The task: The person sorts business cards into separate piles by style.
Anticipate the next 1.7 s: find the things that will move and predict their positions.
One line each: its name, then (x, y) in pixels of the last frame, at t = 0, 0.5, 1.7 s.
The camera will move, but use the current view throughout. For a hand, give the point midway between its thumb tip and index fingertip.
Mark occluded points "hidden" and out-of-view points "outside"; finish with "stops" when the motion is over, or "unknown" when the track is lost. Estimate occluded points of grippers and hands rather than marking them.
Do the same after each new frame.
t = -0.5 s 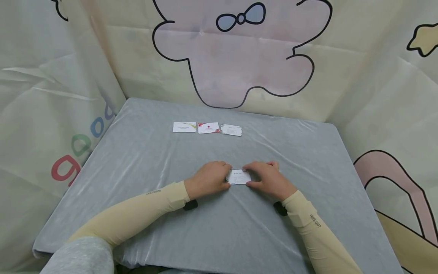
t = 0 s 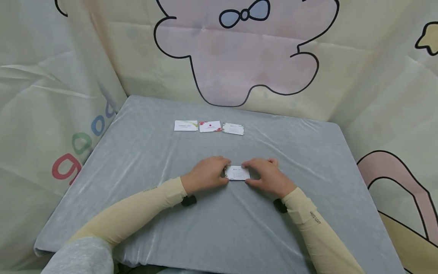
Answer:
white business card with leaf pattern: (237, 173) (233, 153) (234, 129)
left hand: (231, 172) (227, 151) (230, 126)
right hand: (248, 174) (243, 155) (243, 128)

